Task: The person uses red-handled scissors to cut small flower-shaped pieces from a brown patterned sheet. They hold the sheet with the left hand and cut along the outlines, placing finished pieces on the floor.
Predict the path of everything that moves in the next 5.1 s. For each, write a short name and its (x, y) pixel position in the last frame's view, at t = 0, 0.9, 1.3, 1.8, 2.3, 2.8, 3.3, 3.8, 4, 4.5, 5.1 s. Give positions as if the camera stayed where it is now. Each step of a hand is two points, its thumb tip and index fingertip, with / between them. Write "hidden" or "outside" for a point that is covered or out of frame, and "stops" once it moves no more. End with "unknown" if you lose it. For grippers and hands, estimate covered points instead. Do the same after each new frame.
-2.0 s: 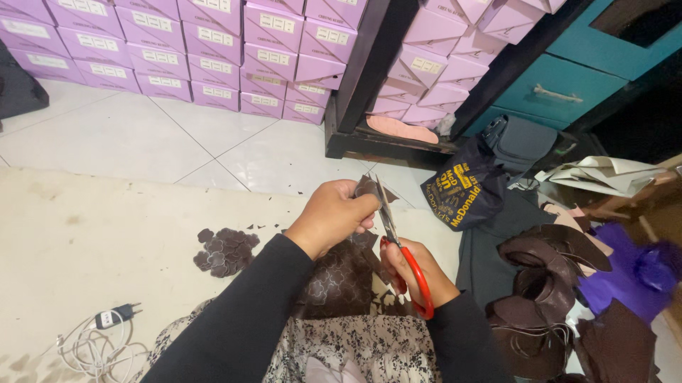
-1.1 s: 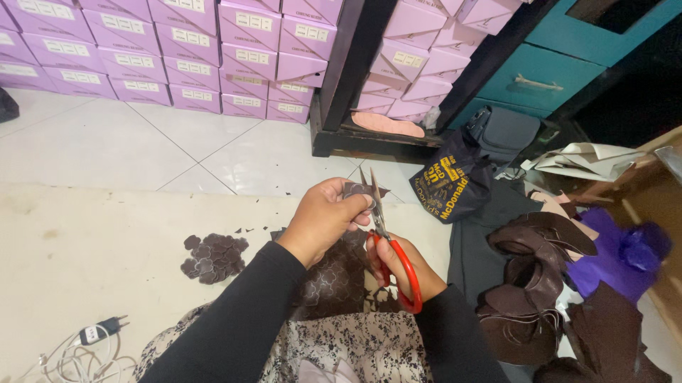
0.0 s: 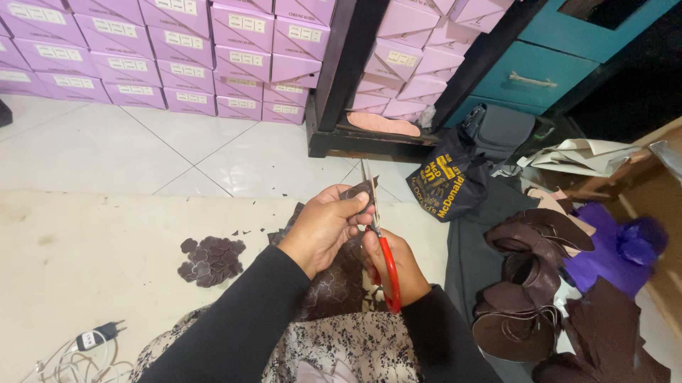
red-handled scissors: (378, 234) (372, 234) (371, 235) (368, 231) (374, 234) (370, 232) (366, 234) stops
small brown flower piece: (358, 193) (343, 192) (342, 191) (344, 186) (343, 190) (345, 186) (343, 182) (344, 180) (344, 180) (340, 180) (337, 178)
left hand: (362, 194)/(362, 197) (350, 190)/(353, 194) (348, 189)/(351, 191) (349, 187)/(353, 189) (354, 195)/(357, 200) (352, 201)/(352, 192) (349, 190)/(351, 196) (346, 190)/(350, 193) (346, 190)/(350, 194) (343, 190)/(344, 196) (338, 187)/(343, 191)
right hand: (370, 233)/(367, 253) (364, 237)/(367, 260) (362, 238)/(372, 262) (362, 233)/(364, 259) (367, 237)/(372, 263) (364, 233)/(365, 256) (358, 236)/(358, 258) (362, 232)/(361, 258) (364, 236)/(355, 260) (359, 236)/(358, 260) (356, 238)/(356, 262)

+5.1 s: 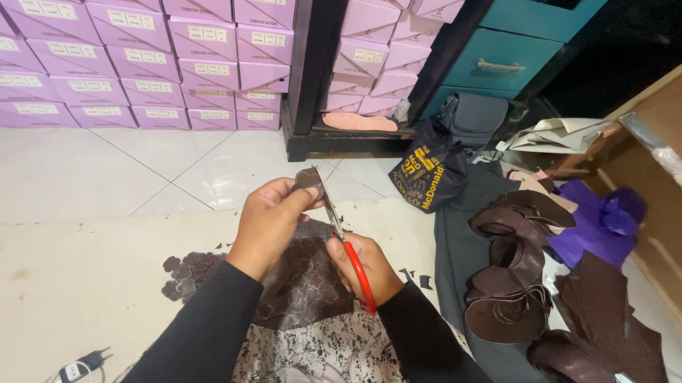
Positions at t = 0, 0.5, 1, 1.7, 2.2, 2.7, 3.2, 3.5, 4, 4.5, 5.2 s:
small brown flower piece: (309, 182) (310, 190) (307, 192) (310, 202) (308, 198) (307, 198) (307, 200) (308, 198) (308, 200) (307, 192) (316, 191)
left hand: (311, 191)/(317, 194) (310, 197)/(317, 203) (308, 192)/(310, 202) (312, 202)/(314, 207) (313, 200)/(314, 205) (311, 201)/(312, 205) (312, 202)/(312, 207) (313, 200)/(314, 204) (312, 199)/(317, 196) (319, 198)/(320, 195) (326, 199)/(321, 185)

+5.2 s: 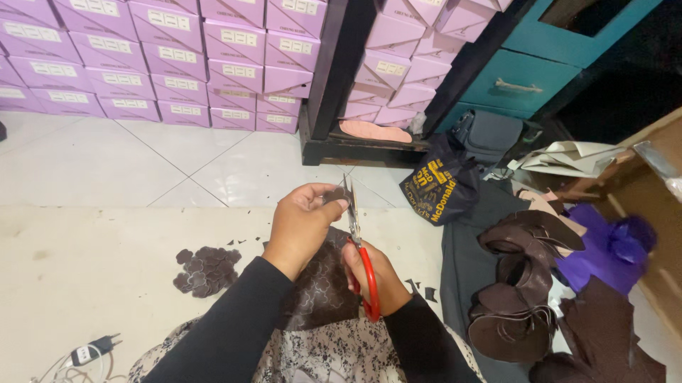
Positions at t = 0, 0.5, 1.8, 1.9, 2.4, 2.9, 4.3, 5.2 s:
small brown flower piece: (335, 197) (339, 197) (321, 195) (321, 197) (321, 200) (320, 201) (319, 207) (330, 215)
left hand: (343, 205)/(339, 191) (346, 203)/(340, 189) (324, 199)/(324, 198) (324, 200)/(324, 197) (326, 205)/(316, 190) (323, 205)/(313, 191) (320, 208)/(311, 192) (332, 211)/(331, 211)
right hand: (350, 246)/(347, 267) (347, 242)/(343, 264) (340, 252)/(347, 276) (341, 252)/(346, 275) (343, 252)/(343, 275) (343, 255)/(348, 281) (343, 255)/(337, 274) (350, 253)/(347, 273)

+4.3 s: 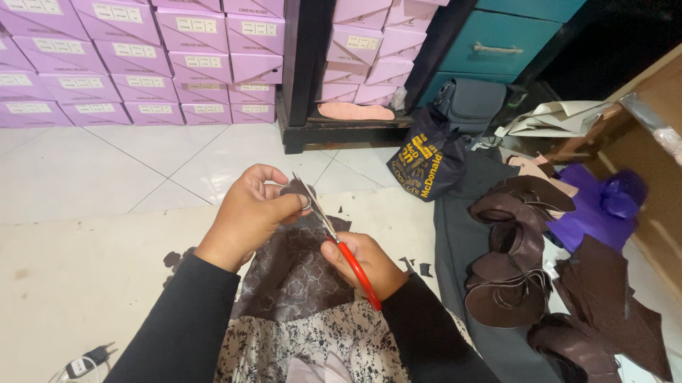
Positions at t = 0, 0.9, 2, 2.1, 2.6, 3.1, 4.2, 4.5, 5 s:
red-handled scissors: (334, 237) (339, 234) (345, 228) (345, 228) (343, 229) (350, 221) (337, 230) (366, 213) (373, 219)
small brown flower piece: (297, 196) (310, 203) (326, 197) (326, 196) (318, 196) (311, 194) (310, 199) (287, 202) hidden
left hand: (298, 197)/(287, 181) (311, 198)/(311, 199) (327, 195)/(323, 198) (326, 195)/(325, 196) (313, 191)/(318, 189) (307, 188)/(310, 188) (309, 188)/(312, 192) (285, 195)/(289, 192) (173, 232)/(143, 221)
right hand: (326, 242)/(324, 262) (333, 239)/(333, 260) (336, 230)/(338, 254) (337, 229)/(339, 255) (334, 233)/(339, 256) (342, 227)/(342, 249) (332, 233)/(337, 259) (363, 211)/(349, 233) (373, 215)/(356, 249)

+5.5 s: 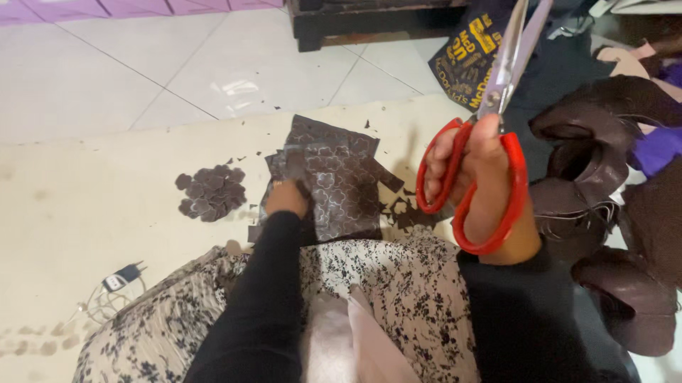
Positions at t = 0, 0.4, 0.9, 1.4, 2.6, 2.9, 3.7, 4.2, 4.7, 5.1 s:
red-handled scissors: (488, 122) (489, 135) (432, 135) (407, 101) (396, 140) (392, 132) (384, 141) (386, 141) (389, 142) (389, 148)
brown strip with flower outlines: (295, 176) (297, 188) (298, 180) (356, 68) (349, 149) (314, 109) (334, 111) (337, 111) (331, 110) (325, 113)
left hand: (307, 190)/(300, 183) (305, 212)/(292, 200) (291, 182)/(286, 179) (329, 77)/(344, 60) (342, 164)/(352, 143) (321, 93)/(324, 94) (344, 85)/(348, 91) (346, 82)/(350, 86) (344, 84)/(349, 89) (337, 90)/(342, 95)
right hand: (501, 116)/(446, 156) (496, 141)/(447, 186) (418, 140)/(405, 183) (367, 109)/(373, 119) (371, 155)/(381, 148) (362, 154)/(375, 155) (367, 149)/(370, 169) (373, 141)/(374, 171) (376, 146)/(383, 176) (374, 152)/(385, 181)

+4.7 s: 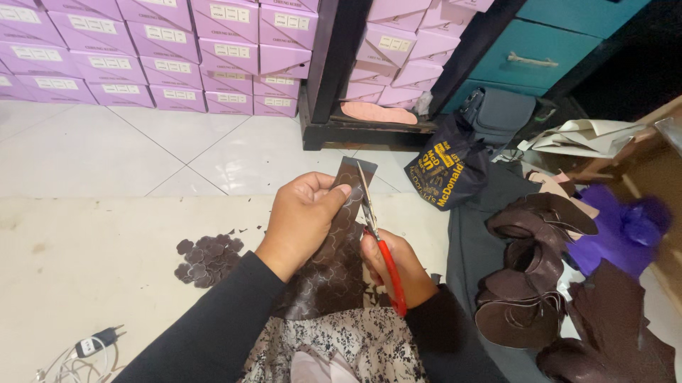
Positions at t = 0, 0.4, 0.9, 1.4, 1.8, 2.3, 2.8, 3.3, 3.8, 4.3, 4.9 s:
red-handled scissors: (376, 234) (376, 238) (374, 242) (377, 239) (374, 239) (375, 242) (376, 241) (379, 237) (379, 236) (383, 237) (389, 246)
brown strip with flower outlines: (343, 207) (338, 209) (336, 213) (335, 213) (335, 217) (336, 219) (339, 220) (341, 215) (347, 218) (351, 228) (366, 231)
left hand: (347, 189)/(349, 192) (341, 192)/(343, 195) (348, 201)/(344, 195) (348, 200)/(344, 192) (350, 204)/(346, 196) (349, 205)/(346, 200) (350, 202)/(353, 206) (357, 201)/(357, 199) (358, 200)/(362, 205) (363, 203)/(368, 207) (364, 202)/(370, 197)
right hand: (367, 236)/(370, 261) (365, 240)/(371, 265) (364, 246)/(365, 263) (369, 243)/(374, 264) (365, 247)/(363, 262) (365, 248)/(363, 262) (366, 249)/(365, 263) (377, 244)/(368, 260) (376, 242)/(365, 255) (382, 239)/(370, 258) (371, 241)/(355, 247)

